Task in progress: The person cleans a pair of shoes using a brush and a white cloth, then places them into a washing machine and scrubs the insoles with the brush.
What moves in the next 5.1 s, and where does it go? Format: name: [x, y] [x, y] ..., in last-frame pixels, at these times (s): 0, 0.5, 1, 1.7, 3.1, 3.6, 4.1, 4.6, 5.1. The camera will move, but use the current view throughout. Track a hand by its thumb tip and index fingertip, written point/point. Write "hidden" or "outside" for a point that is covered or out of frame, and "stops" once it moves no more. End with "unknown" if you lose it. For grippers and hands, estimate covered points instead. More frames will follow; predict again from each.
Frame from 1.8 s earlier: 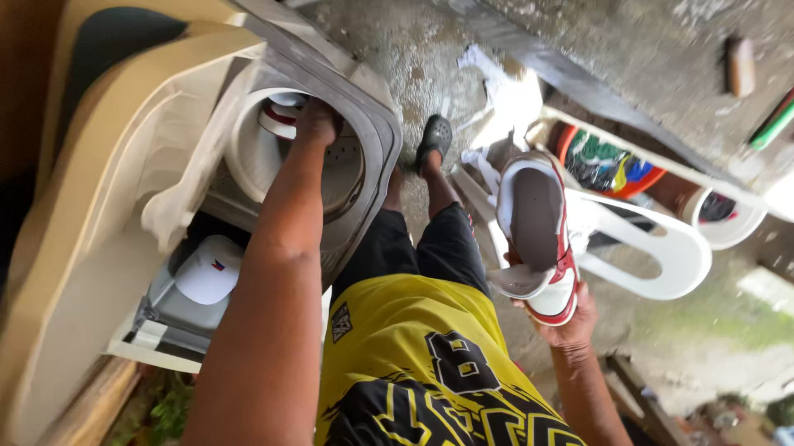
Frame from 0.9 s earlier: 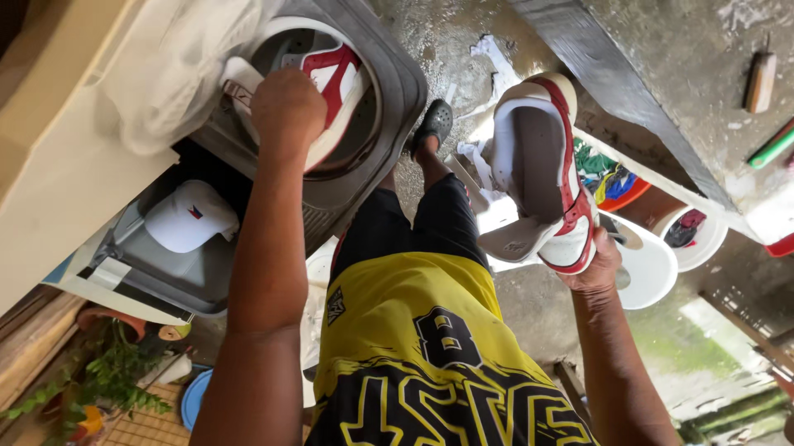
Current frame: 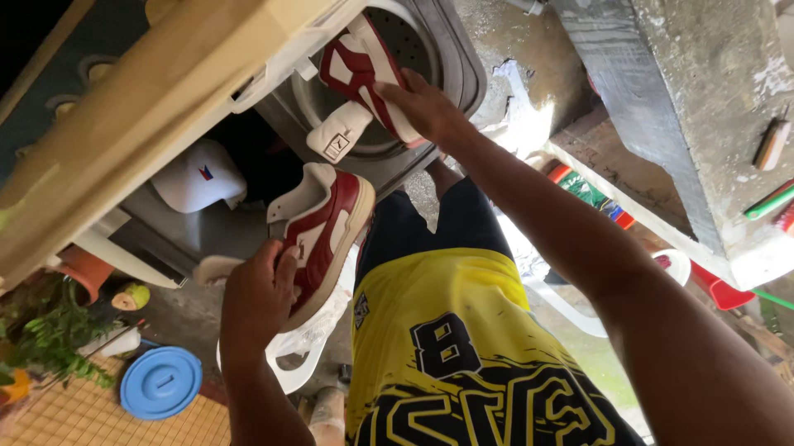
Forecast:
red and white sneaker: [320, 242] [307, 293] [321, 303] [308, 281] [412, 395] outside [539, 302] [608, 267] [597, 260]
beige washing machine lid: [161, 111] [161, 111] [161, 111] [161, 111] outside [363, 82] [330, 85] stops
left hand: [295, 253]/[289, 259] [288, 310]/[297, 318] [309, 303]/[316, 296] [304, 294]/[311, 295] [366, 363]/[358, 343] [435, 378]/[421, 364] [465, 306]/[488, 293] [465, 264]/[469, 241] [511, 260]/[517, 215]
right hand: [379, 86]/[399, 75] [374, 84]/[380, 97] [393, 124]/[394, 132] [387, 116]/[390, 116] outside [520, 174]/[469, 150] [572, 266]/[514, 231] [573, 321]/[564, 252] [562, 298]/[544, 256]

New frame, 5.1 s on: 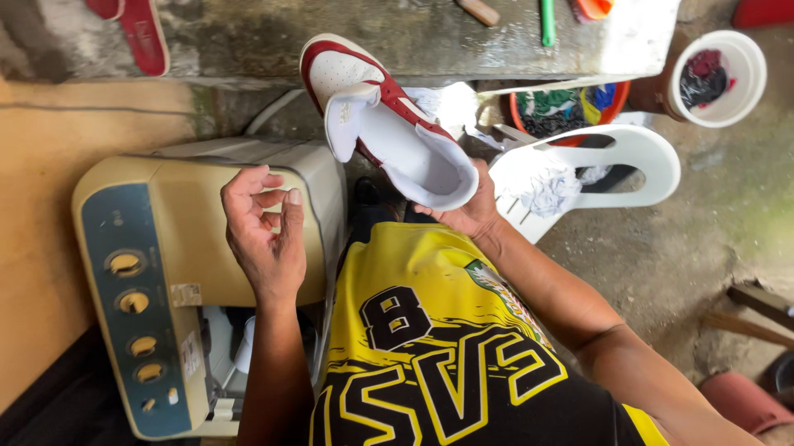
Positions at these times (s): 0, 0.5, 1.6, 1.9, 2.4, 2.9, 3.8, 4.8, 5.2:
red and white sneaker: [387, 124] [477, 169] [526, 206] stops
cream timer knob: [124, 263] [124, 263] [124, 263] [124, 263] [91, 234] [102, 245] stops
red insole: [104, 6] [104, 6] [104, 6] [104, 6] [104, 6] [104, 6] [104, 6] outside [213, 4]
left hand: [298, 193]/[263, 172] [390, 192]/[372, 171] [227, 222]/[226, 230] [88, 231]/[96, 250] [122, 231]/[91, 240] [172, 233]/[165, 245] [203, 230]/[186, 245] [126, 5]/[122, 20] [211, 68]/[202, 76]
right hand: [468, 159]/[423, 154] [530, 213]/[493, 200] [536, 218]/[503, 218] [483, 216]/[480, 218] [464, 198]/[461, 199] [455, 194]/[453, 193] [372, 24]/[387, 29] [388, 70]/[401, 64] [376, 58]/[388, 55]

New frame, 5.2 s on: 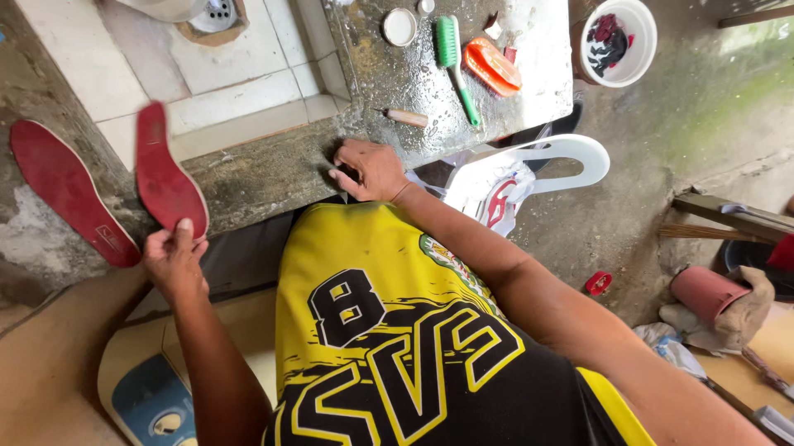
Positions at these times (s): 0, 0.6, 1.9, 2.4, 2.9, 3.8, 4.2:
cream timer knob: [166, 424] [166, 424] [166, 424] [166, 424] [166, 424] [166, 424] [184, 437]
red insole: [166, 173] [212, 171] [239, 204] [214, 152] [251, 177] stops
orange scrub brush: [491, 66] [491, 66] [517, 62] [533, 57] [411, 69] [359, 183] [364, 174]
left hand: [184, 219]/[178, 226] [184, 226]/[184, 247] [184, 164]/[162, 138] [159, 187]/[156, 175] [198, 216]/[196, 207] [205, 407]/[221, 392] [187, 425]/[207, 415]
right hand: [335, 175]/[344, 165] [352, 168]/[360, 162] [492, 83]/[506, 60] [529, 64]/[545, 52] [414, 72]/[419, 44] [353, 174]/[351, 170] [358, 165]/[357, 163]

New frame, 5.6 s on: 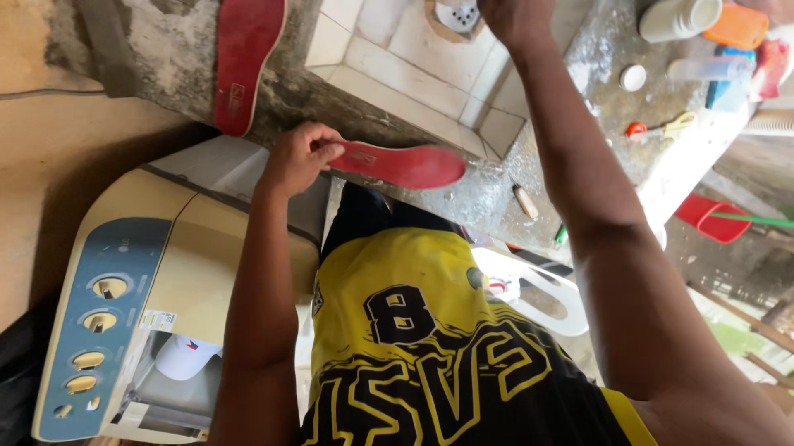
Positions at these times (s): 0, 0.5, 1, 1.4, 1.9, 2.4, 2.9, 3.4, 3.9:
red insole: [397, 164] [381, 145] [389, 160] [393, 153] [391, 164] [396, 160] [399, 166] [447, 185] [448, 184]
orange scrub brush: hidden [393, 152] [451, 165] [421, 160] [440, 176] [445, 164] [404, 147] [369, 142] [384, 144]
left hand: [339, 146]/[337, 139] [341, 128]/[321, 122] [345, 127]/[324, 124] [347, 127]/[328, 123] [353, 133]/[333, 127] [353, 135]/[334, 130] [359, 136]/[336, 144] [350, 138]/[340, 146] [353, 137]/[339, 146]

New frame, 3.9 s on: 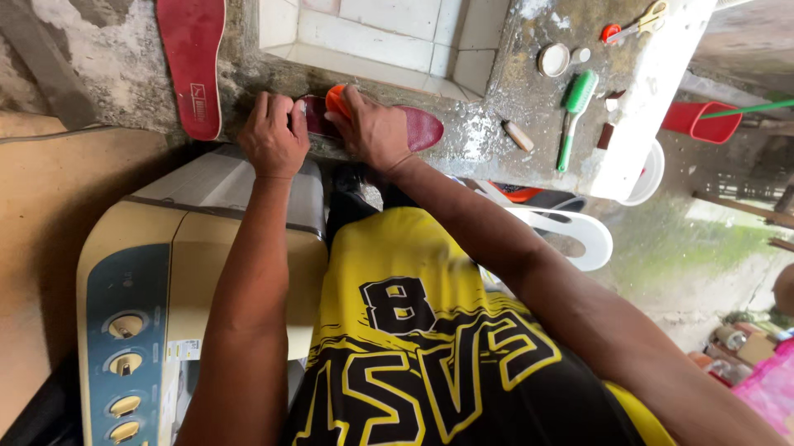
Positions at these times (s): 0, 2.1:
red insole: [412, 128] [351, 109]
orange scrub brush: [339, 103] outside
right hand: [341, 125]/[361, 106] outside

